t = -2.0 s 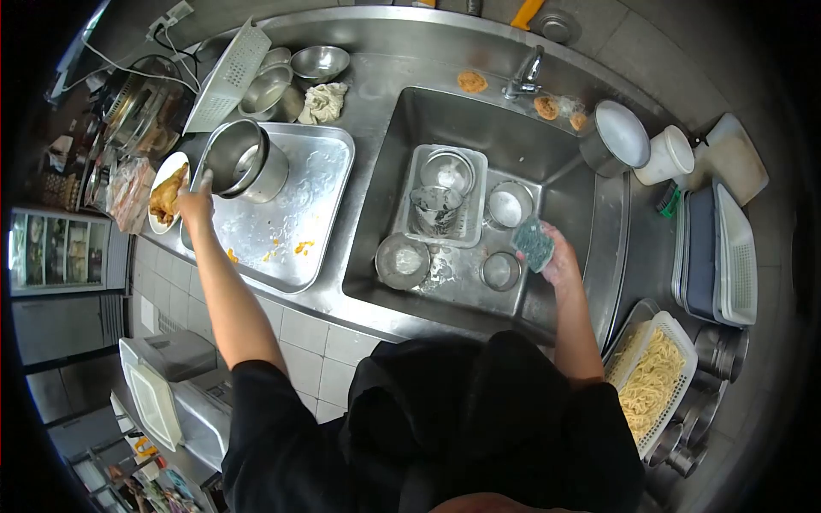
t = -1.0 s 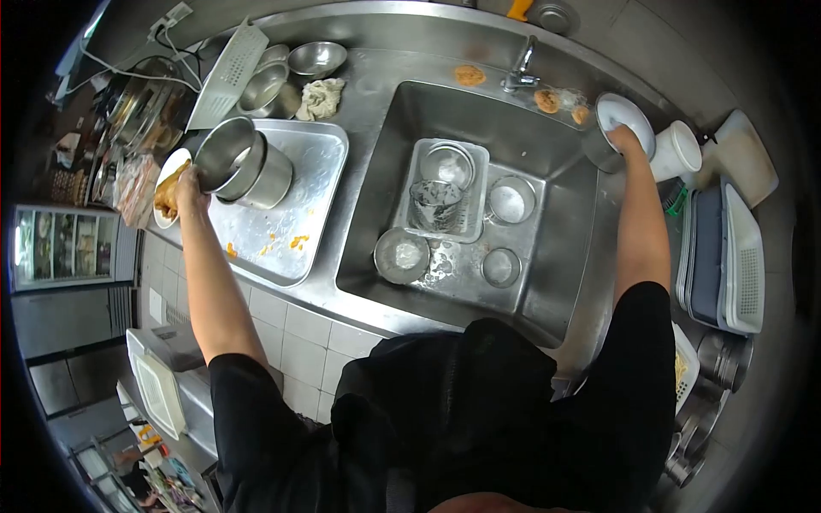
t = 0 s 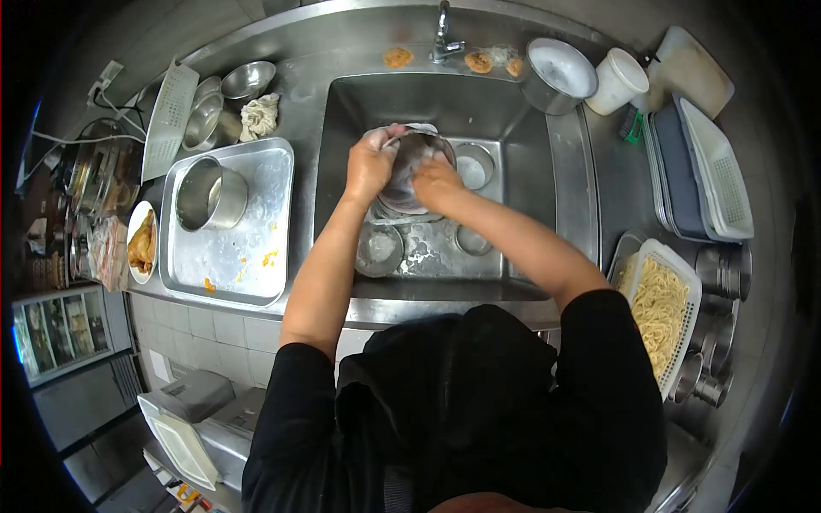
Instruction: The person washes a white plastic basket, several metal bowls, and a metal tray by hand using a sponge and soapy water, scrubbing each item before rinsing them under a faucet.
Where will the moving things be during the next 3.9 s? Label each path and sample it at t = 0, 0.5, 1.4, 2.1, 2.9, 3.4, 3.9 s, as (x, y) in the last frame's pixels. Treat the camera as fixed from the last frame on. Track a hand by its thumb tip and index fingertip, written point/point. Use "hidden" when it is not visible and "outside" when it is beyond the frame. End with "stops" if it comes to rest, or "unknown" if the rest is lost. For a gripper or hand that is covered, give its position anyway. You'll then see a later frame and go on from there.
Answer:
green scouring sponge: (427, 159) (399, 198) (405, 201) (409, 183) (415, 159) (444, 146) (411, 141)
steel cylindrical pot: (413, 171) (399, 171) (398, 173) (422, 191) (421, 195) (395, 168) (388, 145)
left hand: (393, 143)/(398, 133) (391, 150)/(378, 146) (376, 153)/(377, 144) (396, 166)/(392, 168) (399, 167)/(395, 169) (336, 153)/(357, 153) (385, 135)/(401, 144)
right hand: (408, 182)/(412, 175) (403, 211)/(394, 197) (406, 214)/(399, 203) (393, 202)/(392, 196) (406, 186)/(404, 166) (438, 145)/(430, 131) (407, 157)/(398, 133)

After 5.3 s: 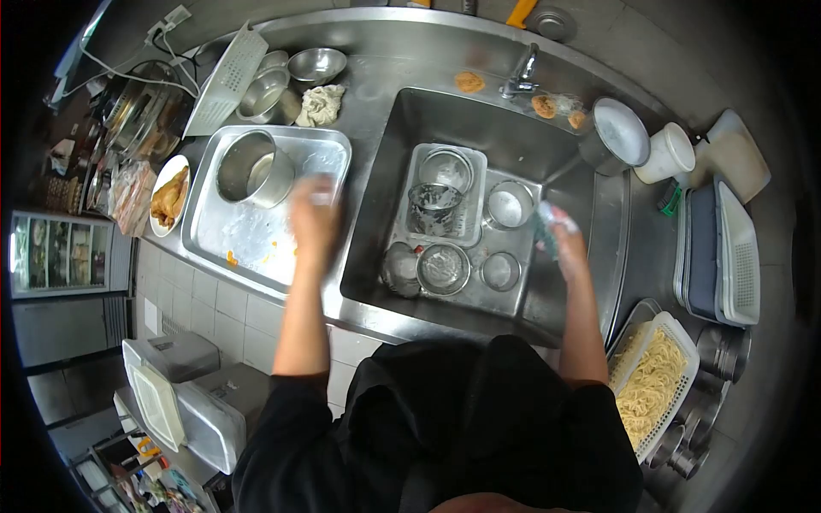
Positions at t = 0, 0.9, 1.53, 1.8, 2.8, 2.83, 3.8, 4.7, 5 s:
green scouring sponge: (548, 228) (608, 122) (501, 155) (501, 150) (476, 175) (470, 174) (467, 202) (452, 219) (455, 218)
steel cylindrical pot: (254, 169) (461, 204) (487, 201) (487, 198) (453, 172) (452, 173) (443, 200) (447, 222) (473, 204)
left hand: (327, 193)/(326, 180) (427, 192)/(436, 197) (472, 186)/(475, 189) (467, 189)/(469, 198) (452, 179)/(460, 191) (452, 181)/(459, 191) (405, 181)/(433, 182) (457, 191)/(445, 186) (446, 189)/(440, 180)
right hand: (553, 223)/(549, 208) (605, 129)/(609, 114) (492, 167)/(495, 154) (496, 162)/(497, 154) (470, 182)/(487, 161) (469, 176)/(483, 155) (470, 209)/(465, 187) (437, 234)/(437, 206) (446, 237)/(449, 216)

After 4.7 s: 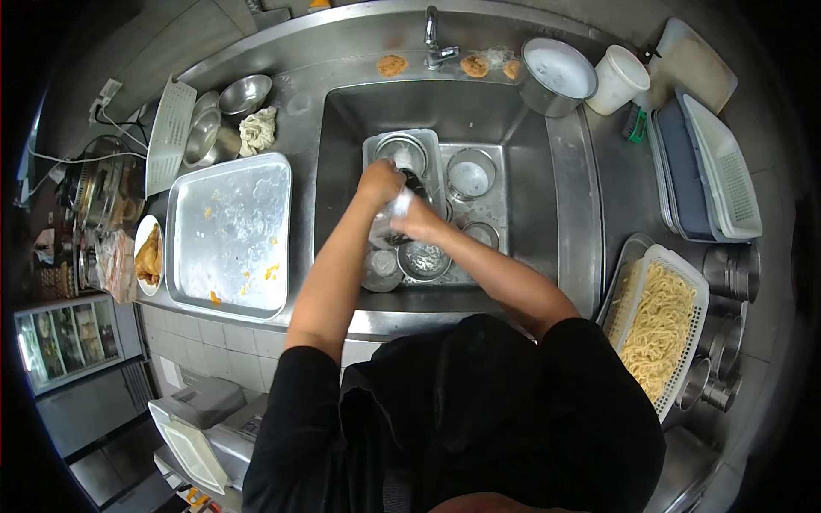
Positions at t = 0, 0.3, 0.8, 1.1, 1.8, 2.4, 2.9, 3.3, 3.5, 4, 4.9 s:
green scouring sponge: (402, 205) (406, 203) (403, 231) (404, 231) (405, 231) (472, 226) (459, 242) (457, 280) (459, 275) (448, 221) (452, 197)
steel cylindrical pot: (400, 209) (420, 184) (398, 208) (420, 207) (419, 227) (492, 214) stops
steel bowl: (201, 135) (201, 135) (201, 135) (201, 135) (201, 135) (201, 135) (201, 135) (203, 130) (198, 131) (315, 138) (439, 207)
left hand: (403, 175)/(391, 174) (391, 177)/(384, 169) (375, 180)/(378, 172) (398, 184)/(399, 179) (391, 211)/(387, 206) (335, 206)/(335, 203) (198, 170)/(197, 171) (216, 136)/(211, 139) (210, 134)/(204, 139) (311, 145)/(308, 148) (443, 214)/(429, 223)
right hand: (389, 224)/(384, 196) (401, 224)/(400, 203) (407, 246)/(404, 235) (399, 210)/(398, 207) (411, 238)/(408, 228) (471, 217)/(472, 208) (465, 233)/(466, 223) (468, 273)/(469, 265) (468, 267)/(470, 258) (459, 217)/(463, 207) (447, 180)/(440, 181)

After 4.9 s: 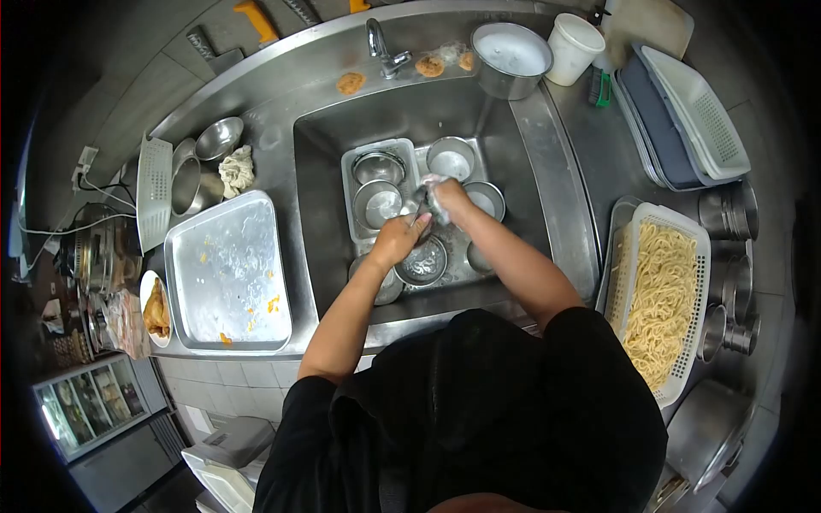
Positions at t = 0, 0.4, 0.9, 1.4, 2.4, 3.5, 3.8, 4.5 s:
green scouring sponge: (434, 199) (431, 228) (397, 232) (399, 198) (410, 234) (511, 56) (474, 54) (427, 193)
steel bowl: (421, 212) (398, 214) (406, 203) (402, 208) (375, 203) (367, 202) stops
steel bowl: (219, 137) (219, 137) (219, 137) (219, 137) (219, 137) (339, 152) (403, 170) (406, 181)
left hand: (425, 218)/(414, 229) (357, 186)/(381, 191) (384, 210)/(385, 207) (382, 215)/(381, 204) (374, 215)/(378, 217) (328, 149)/(331, 161) (372, 147)/(384, 154) (422, 181)/(415, 188)
right hand: (425, 183)/(418, 186) (410, 190)/(406, 196) (406, 233)/(401, 224) (400, 215)/(397, 204) (400, 240)/(404, 237) (505, 67)/(508, 61) (475, 65)/(475, 45) (427, 170)/(415, 176)

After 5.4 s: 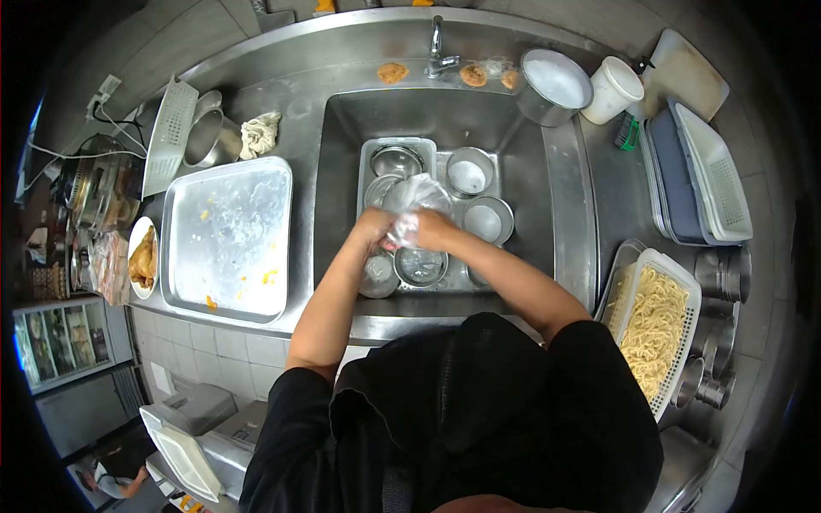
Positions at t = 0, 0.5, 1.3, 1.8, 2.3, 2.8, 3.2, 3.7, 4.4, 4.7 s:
green scouring sponge: (404, 230) (444, 221) (523, 109) (540, 81) (434, 161) (452, 149) (432, 169) (452, 167) (416, 190) (402, 227)
steel bowl: (417, 204) (389, 198) (381, 195) stops
steel cylindrical pot: (212, 140) (212, 140) (227, 127) (396, 173) (433, 177) (432, 193) (402, 165) (411, 184) (424, 198) (404, 199)
left hand: (396, 221)/(398, 226) (368, 196)/(371, 196) (220, 125)/(211, 132) (363, 161)/(367, 168) (425, 161)/(427, 161) (392, 182)/(397, 179) (404, 166)/(417, 165) (364, 172)/(390, 170) (409, 176)/(397, 179) (391, 184)/(390, 179)
right hand: (413, 231)/(408, 221) (447, 225)/(445, 218) (528, 118)/(532, 106) (542, 90)/(545, 84) (437, 167)/(436, 145) (452, 144)/(444, 149) (425, 175)/(438, 157) (453, 172)/(451, 151) (401, 205)/(402, 190) (400, 239)/(395, 224)

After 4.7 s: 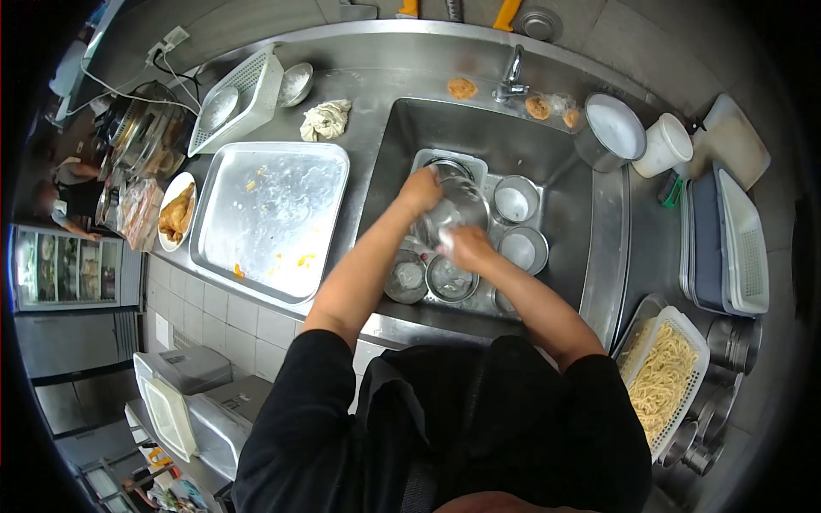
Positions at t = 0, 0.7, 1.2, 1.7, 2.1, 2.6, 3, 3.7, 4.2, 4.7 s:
green scouring sponge: (446, 240) (465, 201) (485, 224) (503, 244) (532, 253) (542, 252) (585, 178) hidden hidden hidden
steel cylindrical pot: (452, 213) (454, 225) (468, 223) (483, 262) (497, 281) stops
shallow metal dish: (219, 109) (219, 109) (219, 109) (219, 109) (219, 109) (222, 104) (222, 105) (283, 53) (473, 157) (480, 179)
left hand: (444, 196)/(443, 191) (439, 193)/(441, 189) (451, 196)/(449, 189) (463, 252)/(457, 251) (423, 143)/(418, 146) (233, 95)/(223, 99) (228, 112)/(226, 109) (268, 80)/(267, 77) (456, 181)/(463, 181) (313, 85)/(297, 80)
right hand: (442, 251)/(439, 236) (459, 225)/(458, 213) (442, 235)/(443, 229) (502, 252)/(507, 244) (534, 249)/(535, 245) (547, 247)/(549, 245) (594, 183)/(598, 174) (518, 112)/(529, 95) (502, 162)/(501, 167) (489, 152)/(487, 149)

